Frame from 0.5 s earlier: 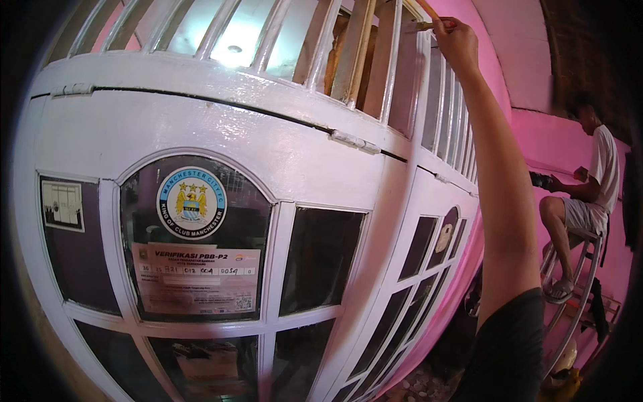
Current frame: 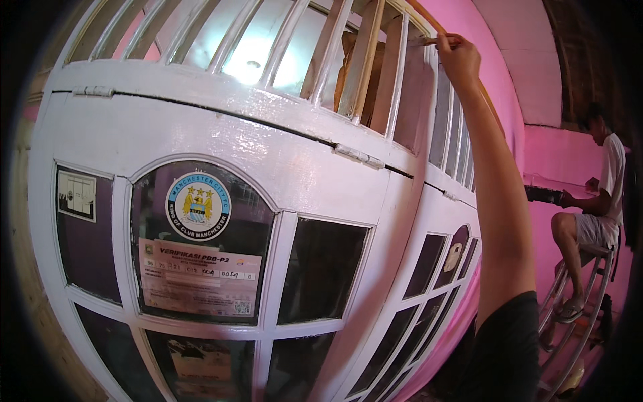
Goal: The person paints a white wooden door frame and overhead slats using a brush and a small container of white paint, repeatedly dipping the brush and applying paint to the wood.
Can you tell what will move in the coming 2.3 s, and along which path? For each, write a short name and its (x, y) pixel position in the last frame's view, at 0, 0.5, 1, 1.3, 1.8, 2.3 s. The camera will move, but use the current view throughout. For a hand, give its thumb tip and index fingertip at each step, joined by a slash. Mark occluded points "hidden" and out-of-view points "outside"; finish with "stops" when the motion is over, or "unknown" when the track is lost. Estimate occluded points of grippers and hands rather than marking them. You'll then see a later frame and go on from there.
small paintbrush: (428, 41) (427, 36) (426, 35) (417, 41) (421, 35) (424, 27)
right hand: (442, 32)/(445, 38) (438, 28)/(442, 32) (427, 34)/(429, 34) (418, 40)/(422, 38) (423, 34)/(426, 33) (426, 28)/(428, 29)

